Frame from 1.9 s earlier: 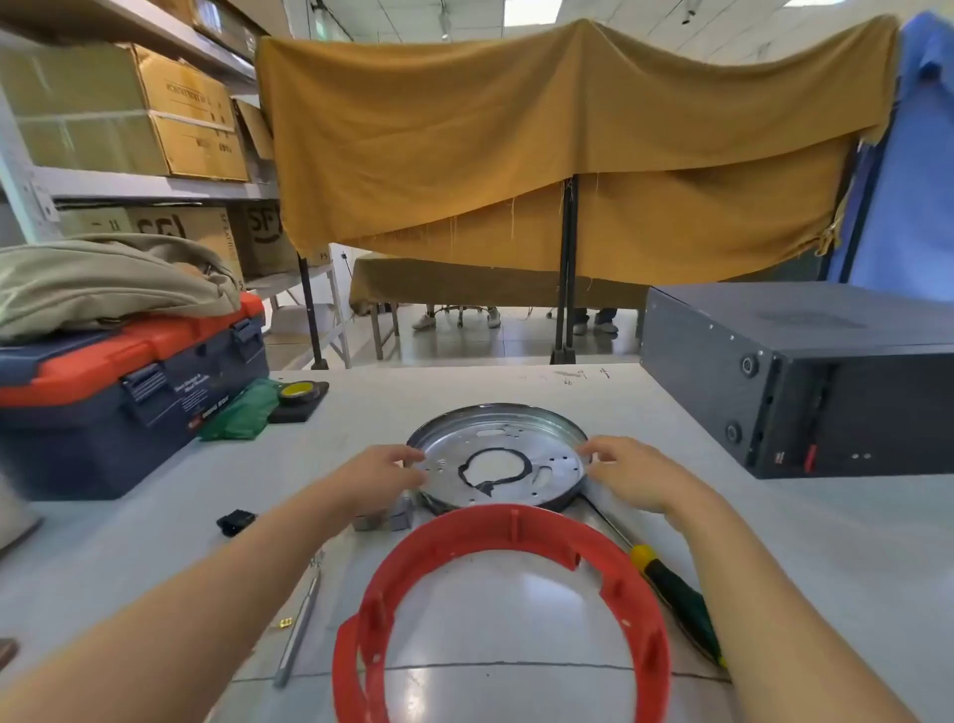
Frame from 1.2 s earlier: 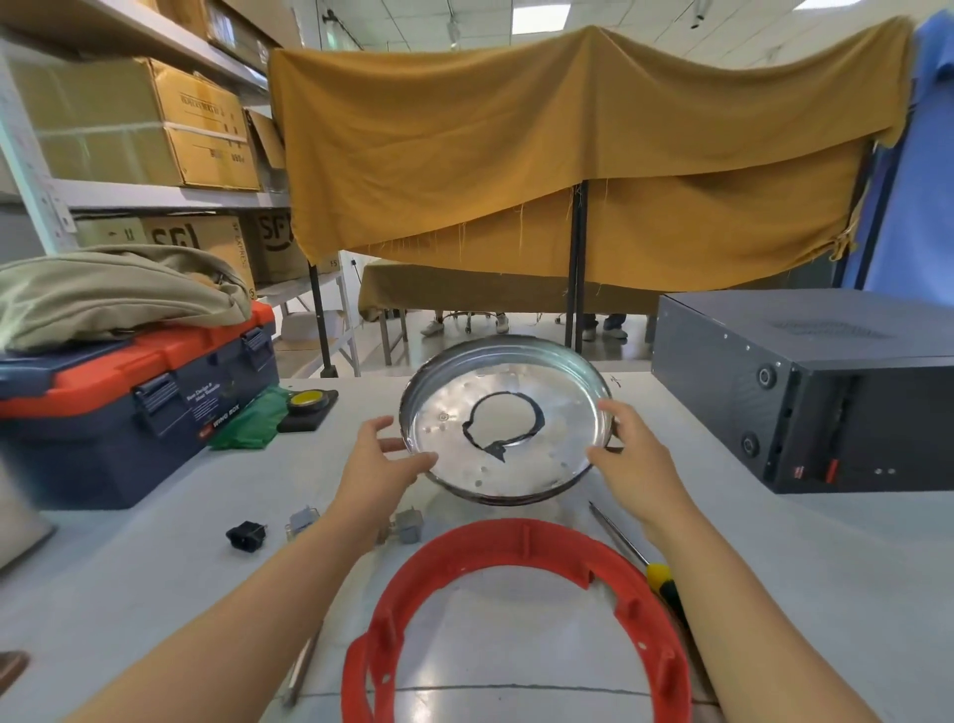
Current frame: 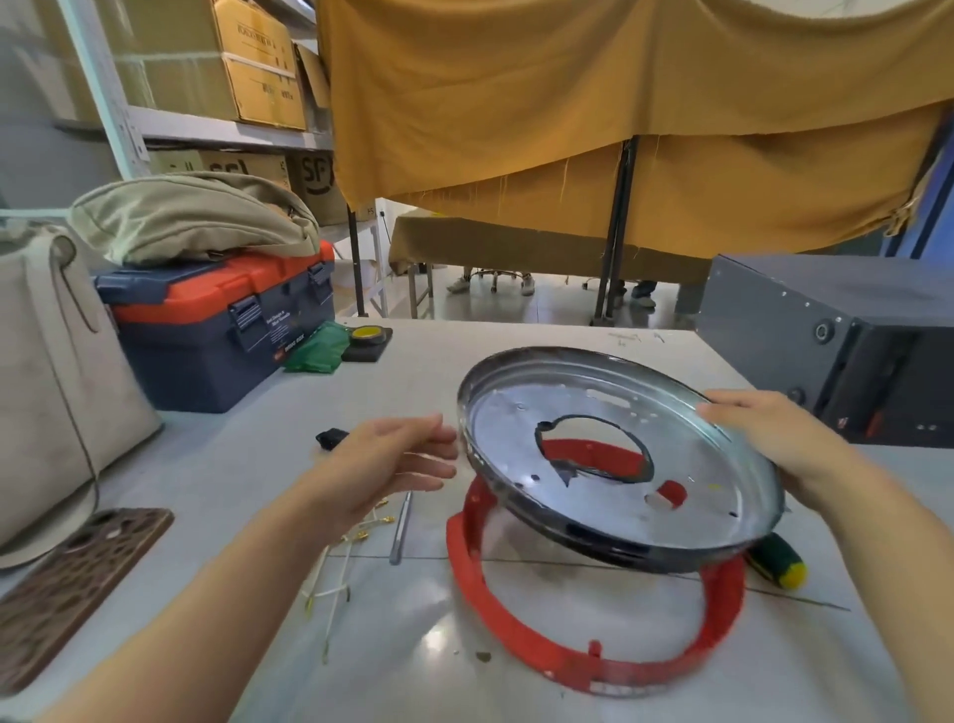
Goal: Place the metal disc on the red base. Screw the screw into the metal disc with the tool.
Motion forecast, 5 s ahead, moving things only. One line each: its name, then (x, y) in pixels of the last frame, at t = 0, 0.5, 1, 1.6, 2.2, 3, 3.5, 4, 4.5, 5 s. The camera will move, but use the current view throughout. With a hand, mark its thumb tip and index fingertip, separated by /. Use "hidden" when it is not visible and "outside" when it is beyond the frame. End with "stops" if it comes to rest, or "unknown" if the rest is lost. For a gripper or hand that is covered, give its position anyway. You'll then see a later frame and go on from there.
round perforated metal disc: (614, 458) (637, 463) (610, 510) (594, 508) (589, 511) (583, 509) (584, 512) (599, 502) (588, 522) (587, 523)
red plastic ring base: (596, 581) (585, 587) (550, 634) (554, 640) (561, 643) (561, 645) (559, 647) (556, 647) stops
left hand: (443, 419)/(460, 445) (466, 501)/(472, 495) (447, 478)/(487, 474) (455, 475)/(482, 465) (454, 473)/(481, 469) stops
right hand: (689, 412)/(682, 423) (710, 411)/(691, 409) (667, 417)/(646, 412) (646, 414)/(635, 410) (607, 428)/(595, 417) (531, 528)/(550, 536) (523, 516)/(543, 531) (534, 503)/(552, 518) (525, 528)/(542, 540) (523, 524)/(540, 538)

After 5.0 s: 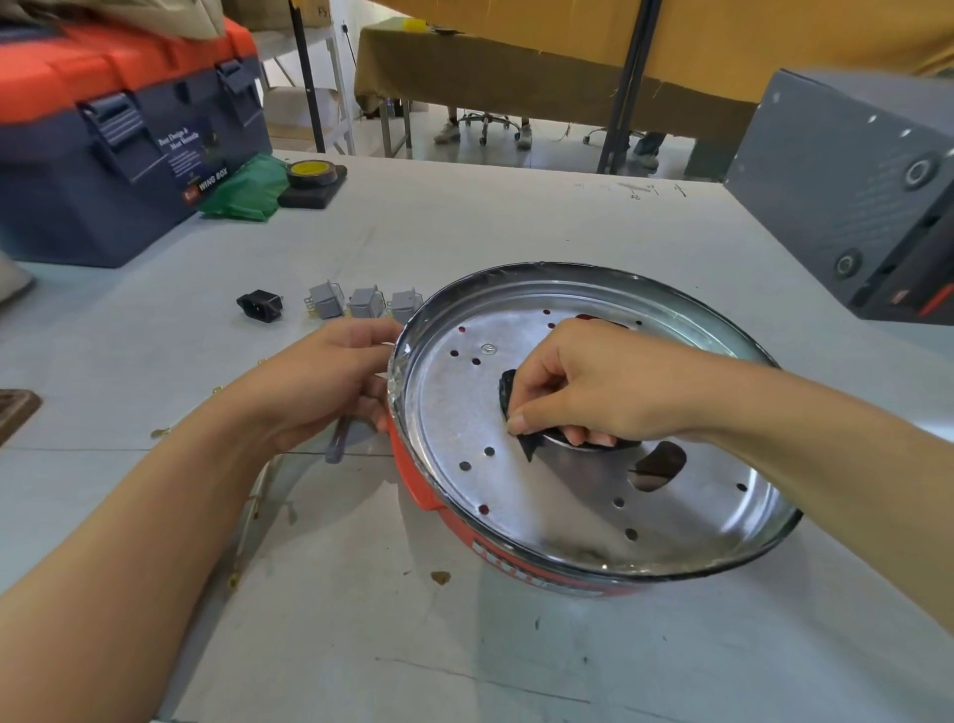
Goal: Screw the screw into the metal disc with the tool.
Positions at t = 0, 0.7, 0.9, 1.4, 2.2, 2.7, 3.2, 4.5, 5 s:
round perforated metal disc: (586, 422) (588, 423) (587, 422) (591, 423) (601, 418) (590, 417) (603, 417) stops
left hand: (418, 356)/(448, 351) (418, 355)/(452, 354) (416, 357)/(450, 352) (418, 359)/(452, 354) (284, 342)/(298, 335) (227, 379)/(243, 369) (344, 337)/(352, 336) (350, 353)/(345, 349) (375, 386)/(331, 394)
right hand: (500, 420)/(521, 440) (499, 423)/(519, 444) (497, 423)/(517, 445) (501, 423)/(516, 444) (500, 419)/(494, 438) (497, 431)/(485, 450) (492, 423)/(489, 445) stops

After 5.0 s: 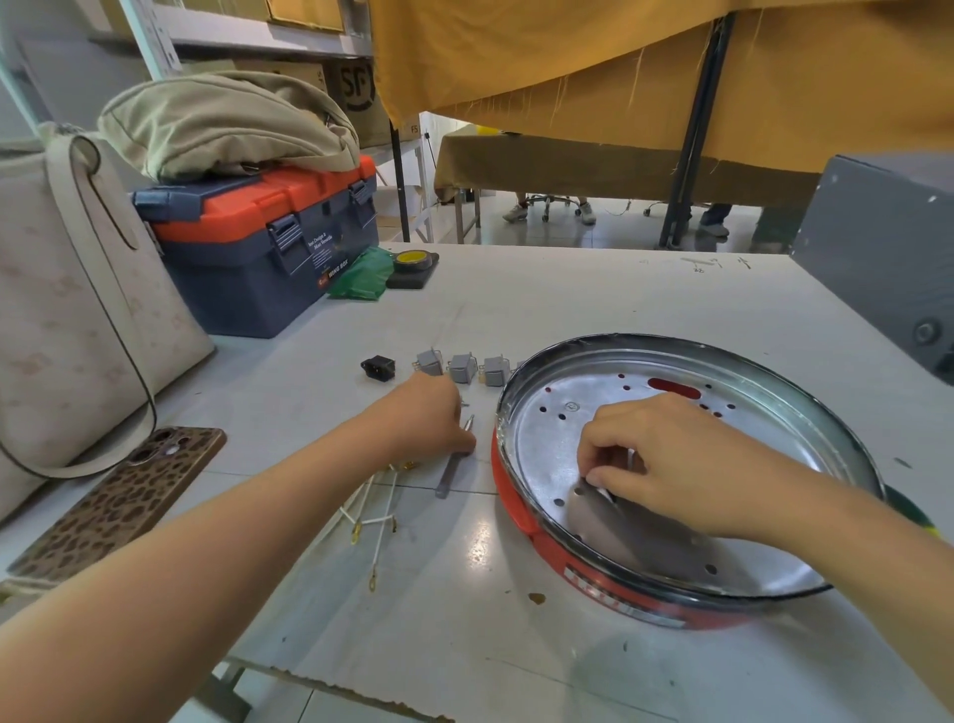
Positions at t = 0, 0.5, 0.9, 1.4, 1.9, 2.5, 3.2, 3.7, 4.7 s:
slim silver screwdriver: (453, 461) (555, 371) (621, 345) (664, 422) (646, 438) stops
small silver screw: hidden hidden hidden (599, 460) (586, 475) (581, 517) (583, 538) stops
left hand: (472, 435)/(439, 440) (556, 345)/(556, 372) (590, 385)/(608, 401) (597, 447)/(617, 458) (590, 470)/(600, 475) (581, 511)/(597, 516) (585, 530)/(596, 538) (591, 536)/(598, 540) (587, 533)/(596, 532)
right hand: (581, 468)/(580, 482) (566, 431)/(580, 390) (604, 361)/(598, 347) (616, 446)/(623, 454) (607, 467)/(635, 485) (608, 468)/(632, 485) stops

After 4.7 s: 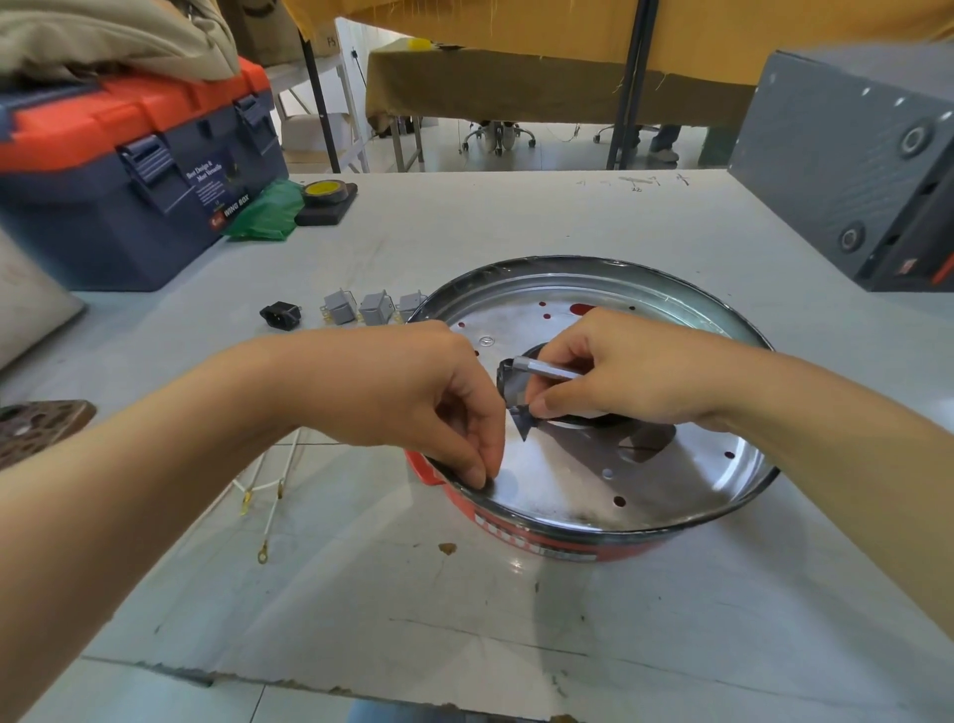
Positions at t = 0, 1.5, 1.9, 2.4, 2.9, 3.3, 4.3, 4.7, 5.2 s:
slim silver screwdriver: (550, 370) (512, 389) (513, 391) (511, 391) (504, 393) (500, 396) (489, 402) stops
left hand: (492, 476)/(502, 474) (483, 475)/(489, 471) (486, 471)/(500, 471) (484, 470)/(496, 464) (476, 438)/(505, 424) (462, 434)/(508, 447) (469, 433)/(459, 477) (469, 434)/(469, 467) (468, 435)/(443, 469)
right hand: (518, 401)/(540, 416) (489, 394)/(500, 407) (483, 395)/(500, 411) (489, 397)/(500, 412) (485, 416)/(480, 409) (458, 401)/(506, 403) (449, 415)/(499, 410) (460, 425)/(481, 416) (461, 428)/(477, 426)

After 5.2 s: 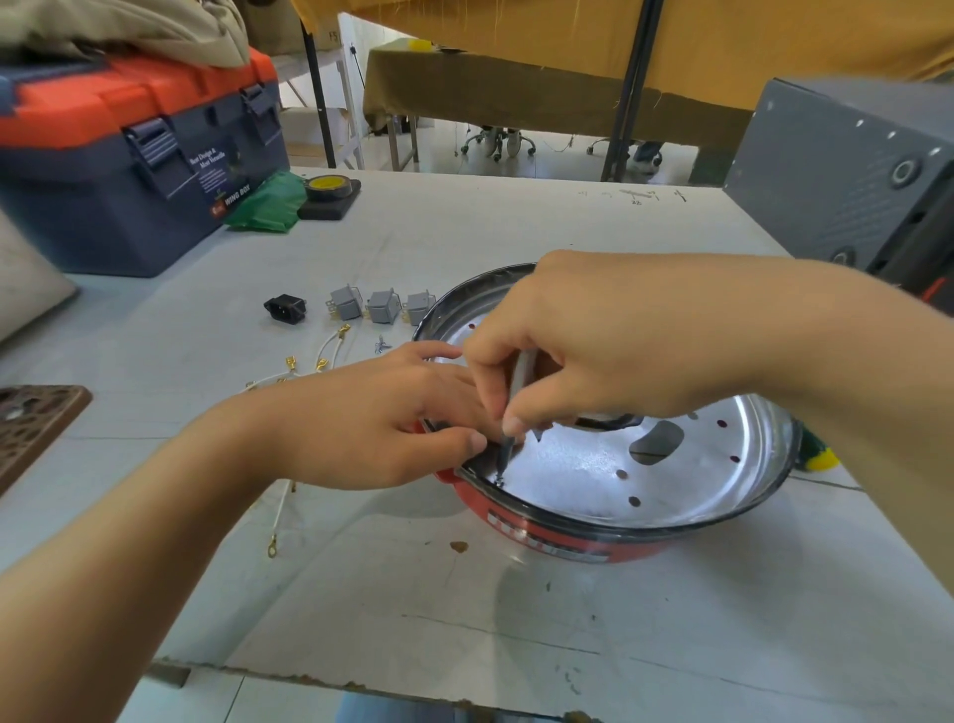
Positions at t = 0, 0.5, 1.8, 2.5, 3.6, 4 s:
left hand: (489, 435)/(460, 467) (489, 431)/(467, 466) (492, 426)/(484, 450) (494, 424)/(486, 454) (491, 420)/(490, 454) (487, 438)/(505, 472)
right hand: (486, 427)/(504, 425) (484, 431)/(501, 420) (478, 444)/(501, 440) (486, 447)/(511, 435) unknown

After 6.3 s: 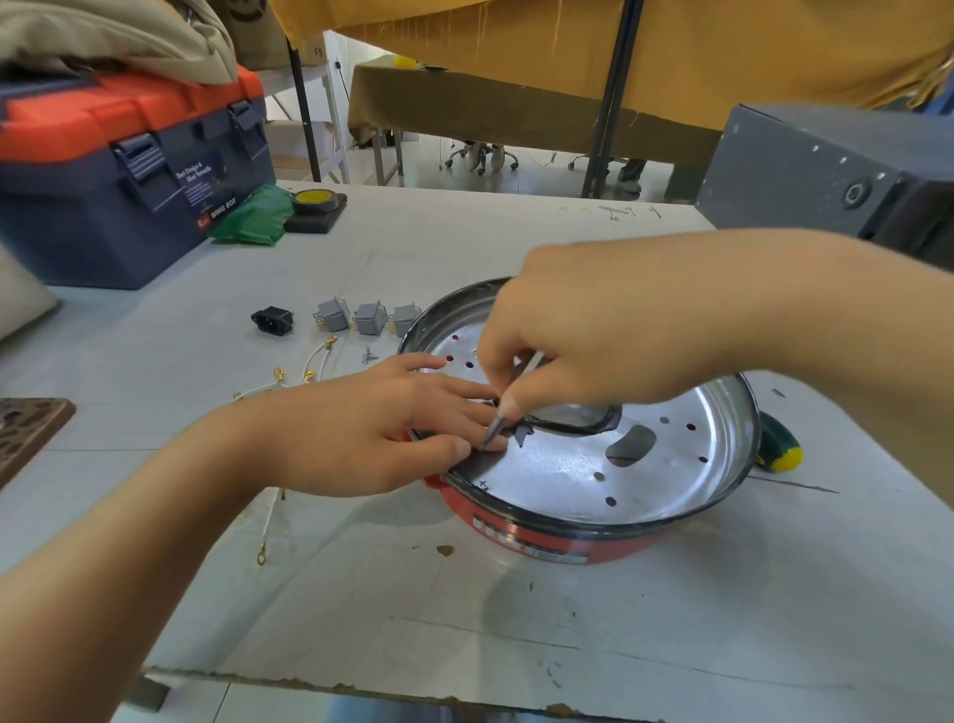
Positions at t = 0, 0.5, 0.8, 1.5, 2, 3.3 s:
round perforated metal disc: (578, 405) (578, 405) (569, 406) (561, 406) (541, 409) (560, 404)
red plastic ring base: (529, 543) (529, 543) (529, 543) (529, 543) (477, 537) (509, 544)
slim silver screwdriver: (514, 392) (555, 314) (535, 379) (533, 388) (511, 383) (527, 389)
small silver screw: (483, 484) (483, 484) (483, 484) (483, 484) (436, 468) (423, 435)
small silver screw: (368, 356) (368, 356) (368, 356) (366, 351) (369, 352) (482, 328)
left hand: (475, 439)/(499, 471) (453, 380)/(489, 368) (357, 344)/(372, 337) (362, 350)/(364, 341) (365, 349)/(371, 354) (482, 330)/(483, 336)
right hand: (481, 406)/(503, 403) (543, 340)/(542, 345) (524, 411)/(569, 423) (522, 418)/(574, 411) (501, 412)/(544, 425) (512, 421)/(557, 424)

